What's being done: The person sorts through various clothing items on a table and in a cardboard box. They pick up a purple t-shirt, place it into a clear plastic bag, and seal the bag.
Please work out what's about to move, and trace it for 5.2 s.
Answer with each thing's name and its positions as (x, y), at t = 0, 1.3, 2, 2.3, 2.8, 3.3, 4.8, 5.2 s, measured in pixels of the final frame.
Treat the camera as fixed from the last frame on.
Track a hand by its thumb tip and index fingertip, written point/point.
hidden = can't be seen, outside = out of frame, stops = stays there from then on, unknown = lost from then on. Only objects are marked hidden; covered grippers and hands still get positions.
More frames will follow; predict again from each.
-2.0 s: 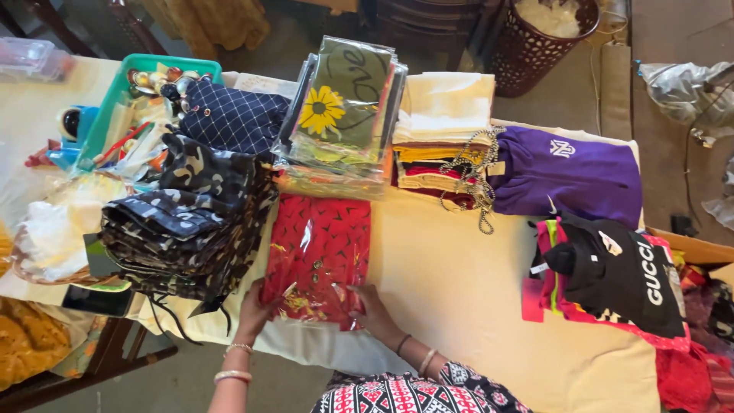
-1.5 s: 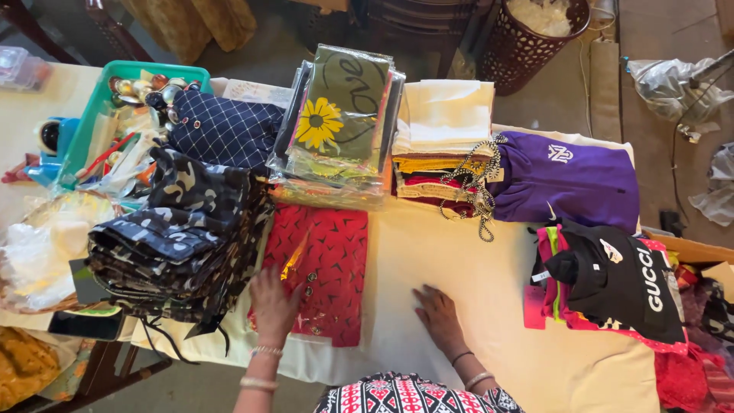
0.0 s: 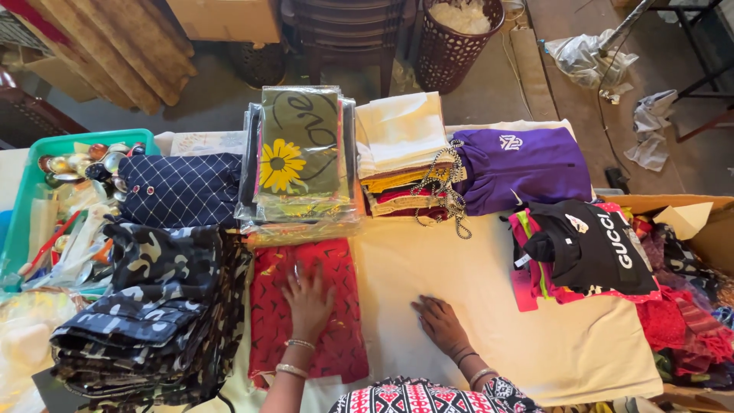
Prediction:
red patterned garment in plastic wrap: (307, 310) (301, 303) (301, 303) (301, 303) (301, 309) (299, 313) (301, 144) (301, 146)
bundle of packaged shirts with green sunflower print: (300, 149) (305, 142) (388, 257) (423, 304) stops
left hand: (333, 287)/(317, 262) (290, 149)/(277, 152) (376, 278)/(355, 265) (411, 322)/(389, 308) (270, 331)/(241, 329) (259, 350)/(237, 358) (248, 171)/(239, 170) (292, 164)/(266, 133)
right hand: (421, 319)/(413, 302) (339, 165)/(345, 157) (413, 287)/(416, 260) (440, 328)/(448, 312) (368, 311)/(374, 283) (347, 343)/(358, 295) (341, 181)/(350, 143) (346, 190)/(350, 160)

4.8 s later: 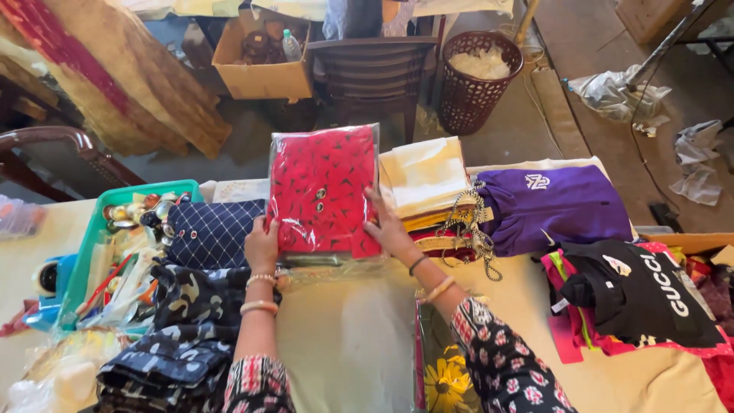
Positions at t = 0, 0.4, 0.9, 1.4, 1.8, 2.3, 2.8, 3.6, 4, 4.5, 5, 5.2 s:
red patterned garment in plastic wrap: (323, 192) (323, 194) (381, 194) stops
bundle of packaged shirts with green sunflower print: (450, 361) (450, 361) (450, 361) (464, 363) (439, 320) (325, 184) (323, 185) (332, 191) (351, 193) stops
left hand: (276, 219)/(268, 218) (316, 210)/(291, 184) (361, 301)/(351, 289) (443, 369)/(431, 356) (416, 351)/(401, 316) (294, 192)/(294, 182) (304, 186)/(274, 168) (347, 168)/(329, 140) (433, 300)/(432, 289) (472, 345)/(476, 335) (504, 328)/(509, 299) (499, 324)/(503, 296)
right hand: (364, 224)/(370, 187) (368, 232)/(371, 203) (512, 335)/(531, 309) (481, 378)/(484, 355) (458, 358)/(464, 323) (342, 191)/(349, 175) (352, 198)/(382, 170) (492, 369)/(493, 345) (495, 371)/(497, 349) (504, 372)/(505, 351) (494, 366)/(497, 357) (496, 365)/(494, 351)

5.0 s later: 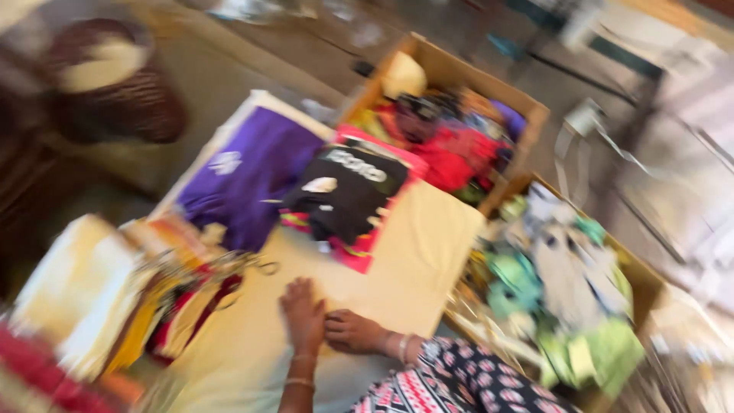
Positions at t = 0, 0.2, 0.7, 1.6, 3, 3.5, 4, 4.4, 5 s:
large clear plastic bag: hidden hidden hidden (494, 297) (458, 329) (339, 331) (285, 334) (298, 351) (319, 339)
left hand: (323, 300)/(306, 277) (315, 303)/(299, 282) (299, 298)/(285, 279) (388, 319)/(393, 304) (424, 334)/(429, 305) (306, 340)/(307, 337) (250, 340)/(251, 342) (255, 355)/(218, 353) (322, 338)/(313, 316)
right hand: (330, 344)/(327, 336) (331, 342)/(320, 335) (444, 298)/(453, 276) (510, 283)/(512, 282) (476, 301)/(465, 297) (404, 288)/(382, 279) (356, 331)/(351, 301) (369, 322)/(367, 303) (537, 295)/(539, 294)

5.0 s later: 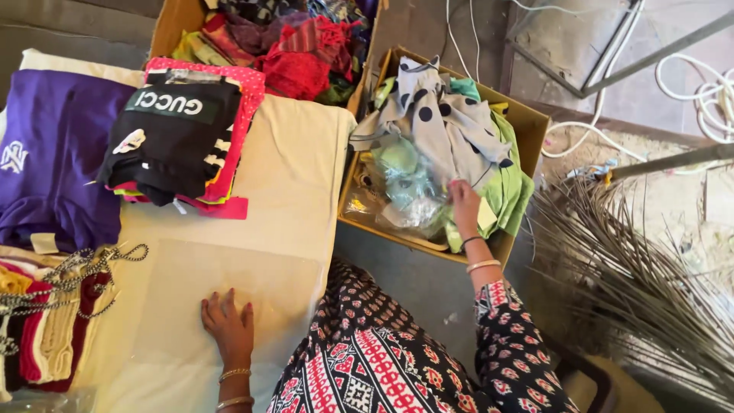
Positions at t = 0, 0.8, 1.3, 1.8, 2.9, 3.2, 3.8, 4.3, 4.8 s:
small clear plastic bag: (411, 189) (286, 261) (271, 284) (250, 292) (173, 267) (185, 272) (161, 289) (161, 289) hidden
left hand: (250, 305)/(232, 288) (249, 292)/(245, 280) (220, 318)/(217, 313) (234, 347)/(217, 353) (297, 339)/(294, 333) (263, 338)/(246, 330) (239, 307)/(200, 295) (239, 306)/(205, 292) (230, 311)/(200, 298)
right hand: (450, 186)/(452, 184) (319, 248)/(329, 218) (321, 266)/(318, 263) (322, 285)/(295, 271) (209, 214)/(208, 209) (248, 247)/(242, 216) (266, 247)/(246, 232) (315, 260)/(304, 245) (324, 268)/(318, 263)

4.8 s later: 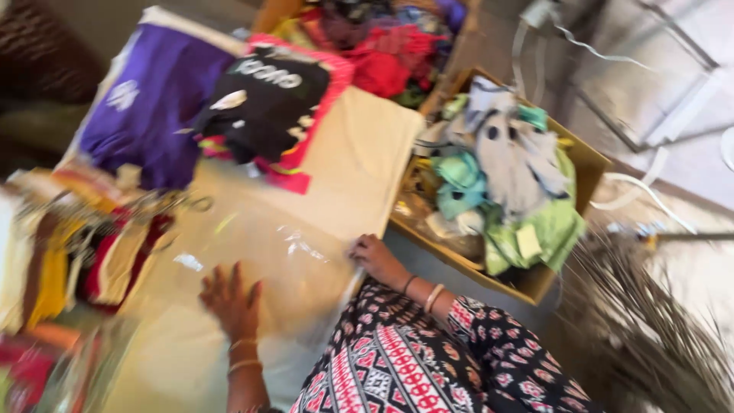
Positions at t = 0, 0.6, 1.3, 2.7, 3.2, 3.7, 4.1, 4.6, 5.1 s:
right hand: (357, 259)/(352, 253) (440, 245)/(456, 232) (457, 246)/(458, 246) (380, 218)/(393, 197) (389, 216)/(389, 214) (390, 214)/(390, 215) (385, 216)/(392, 212) (419, 244)/(419, 235) (432, 240)/(435, 240)

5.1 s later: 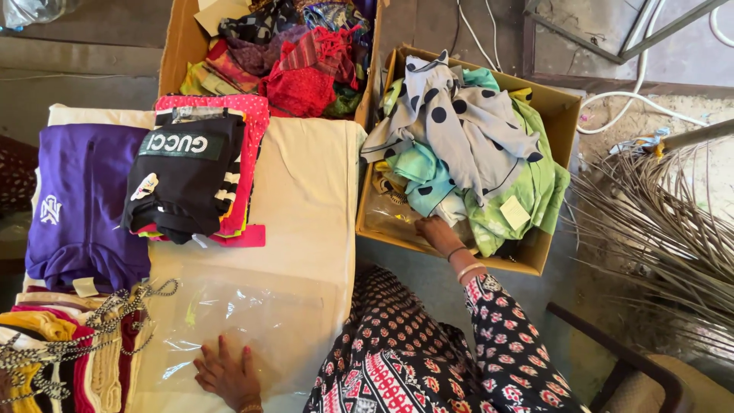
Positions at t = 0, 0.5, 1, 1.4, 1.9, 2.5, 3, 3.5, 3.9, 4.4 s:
clear plastic bag: (396, 213) (436, 208) (435, 199) (457, 170) (391, 229) (389, 219) (386, 225) hidden hidden hidden
right hand: (417, 231)/(420, 230) (482, 194)/(480, 199) (494, 164)/(496, 165) (518, 157)/(508, 166) (413, 228)/(416, 232) (410, 239)/(411, 232) (398, 242)/(409, 232) (393, 227)/(400, 214) (394, 236)/(395, 231) (390, 231)/(399, 220)

